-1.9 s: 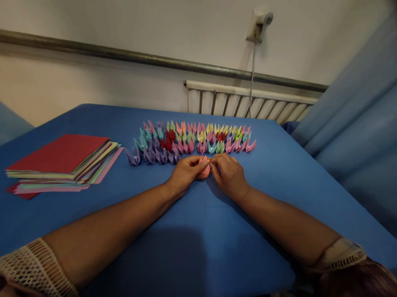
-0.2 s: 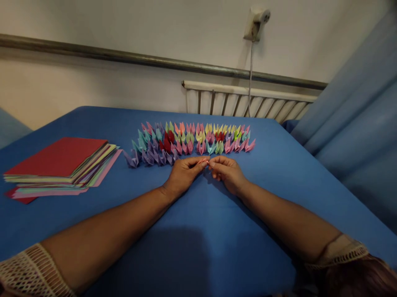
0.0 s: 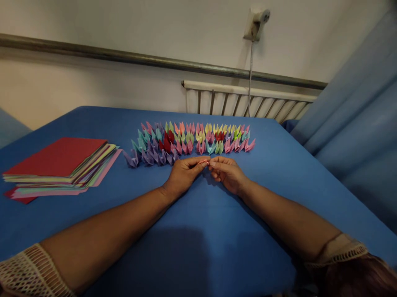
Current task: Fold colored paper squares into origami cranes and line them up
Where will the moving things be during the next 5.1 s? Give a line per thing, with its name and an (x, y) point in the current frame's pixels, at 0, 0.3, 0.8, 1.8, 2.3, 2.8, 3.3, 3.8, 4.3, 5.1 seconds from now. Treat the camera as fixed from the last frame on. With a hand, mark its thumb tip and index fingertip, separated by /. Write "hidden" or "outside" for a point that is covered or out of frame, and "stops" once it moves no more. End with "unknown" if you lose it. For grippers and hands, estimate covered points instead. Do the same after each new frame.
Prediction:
left hand: (209, 163)/(211, 158) (209, 163)/(210, 161) (206, 158)/(206, 162) (205, 156)/(207, 161) (209, 163)/(206, 165) (208, 162)/(205, 165) (204, 156)/(208, 161) (209, 164)/(207, 160) (209, 166)/(207, 163) (211, 169)/(212, 157)

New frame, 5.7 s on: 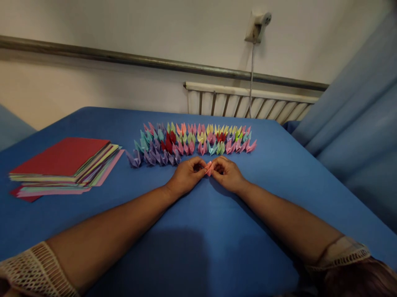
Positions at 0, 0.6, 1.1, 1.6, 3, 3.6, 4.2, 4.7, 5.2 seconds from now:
salmon-pink paper crane: (210, 169) (209, 170) (209, 170) (208, 170) (206, 169) (207, 169) (208, 175) (208, 178) (206, 175)
left hand: (211, 170)/(208, 171) (206, 170)/(206, 172) (200, 172)/(202, 172) (201, 172)/(202, 172) (201, 166)/(203, 167) (205, 171)/(207, 166) (207, 168)/(208, 170) (207, 167)/(207, 173) (202, 157)/(207, 157)
right hand: (209, 171)/(211, 172) (216, 171)/(216, 170) (218, 171)/(219, 173) (216, 171)/(217, 171) (218, 171)/(217, 172) (213, 169)/(213, 169) (211, 172)/(213, 172) stops

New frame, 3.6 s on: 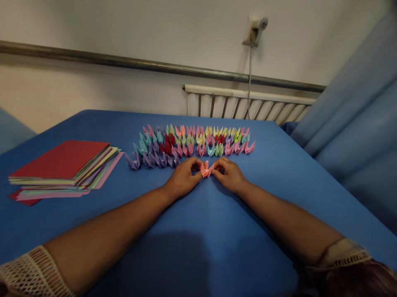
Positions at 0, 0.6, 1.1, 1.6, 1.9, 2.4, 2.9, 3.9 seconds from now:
salmon-pink paper crane: (206, 171) (208, 178) (207, 180) (205, 177) (206, 171) (187, 162) stops
left hand: (204, 173)/(206, 169) (206, 170)/(207, 172) (206, 169)/(206, 175) (200, 159)/(206, 159) (202, 176)/(208, 180) (207, 203)/(214, 206) stops
right hand: (212, 171)/(212, 171) (210, 174)/(212, 174) (209, 177)/(210, 177) (210, 175)/(210, 176) (211, 170)/(212, 171) (193, 162)/(195, 160) (192, 162)/(194, 162) (202, 168)/(203, 166)

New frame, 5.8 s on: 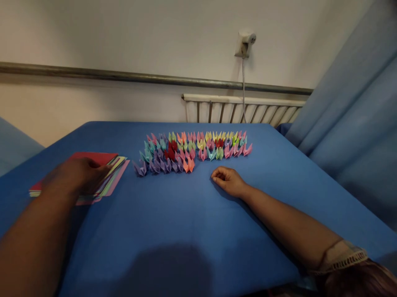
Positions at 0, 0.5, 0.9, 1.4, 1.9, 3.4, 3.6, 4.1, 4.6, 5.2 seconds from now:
red paper square: (79, 167) (79, 168) (78, 168) (78, 167) (82, 151) (213, 176) (212, 172) (216, 195) (213, 181) (212, 182)
right hand: (214, 179)/(213, 180) (214, 179)/(213, 179) (214, 179)/(214, 179) (214, 179)/(213, 180) (214, 179)/(213, 179) (226, 167)/(222, 160) (226, 169)/(224, 157) (236, 203)/(220, 173) (230, 188)/(228, 188) (219, 183)/(225, 174)

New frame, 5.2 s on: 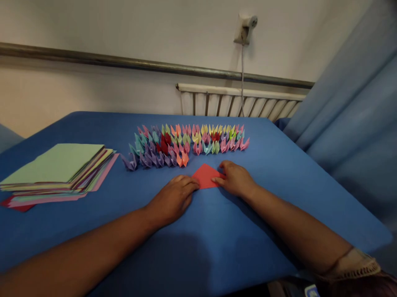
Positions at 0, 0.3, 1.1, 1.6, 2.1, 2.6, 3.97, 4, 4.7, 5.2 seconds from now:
left hand: (193, 194)/(203, 190) (194, 193)/(202, 191) (193, 184)/(188, 162) (191, 181)/(195, 181) (192, 181)/(194, 179) (189, 182)/(193, 170) (203, 225)/(203, 190) (203, 225)/(203, 190) (202, 224)/(208, 194) (201, 216)/(209, 191)
right hand: (214, 178)/(220, 170) (213, 180)/(220, 177) (211, 175)/(212, 174) (210, 178)/(210, 176) (211, 176)/(212, 181) (216, 171)/(213, 163) (239, 188)/(241, 191) (241, 187)/(242, 191) (219, 175)/(219, 163) (214, 176)/(216, 171)

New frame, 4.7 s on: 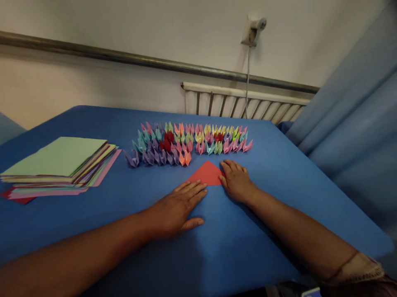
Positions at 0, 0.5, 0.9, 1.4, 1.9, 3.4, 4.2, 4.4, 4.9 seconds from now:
red paper square: (208, 174) (208, 173) (203, 182) (214, 192) (213, 190) (202, 176) (204, 184) (203, 185) (213, 168)
left hand: (203, 224)/(210, 194) (202, 216)/(211, 191) (195, 200)/(207, 181) (195, 202)/(208, 194) (197, 194)/(202, 192) (197, 186)/(195, 164) (198, 186)/(200, 187) (197, 185)/(198, 191) (205, 203)/(212, 178)
right hand: (221, 176)/(221, 164) (216, 176)/(217, 171) (211, 205)/(208, 201) (218, 174)/(220, 158) (220, 182)/(211, 173) (215, 179)/(220, 179) (215, 182)/(218, 190) (216, 184)/(219, 191) (219, 168)/(221, 173)

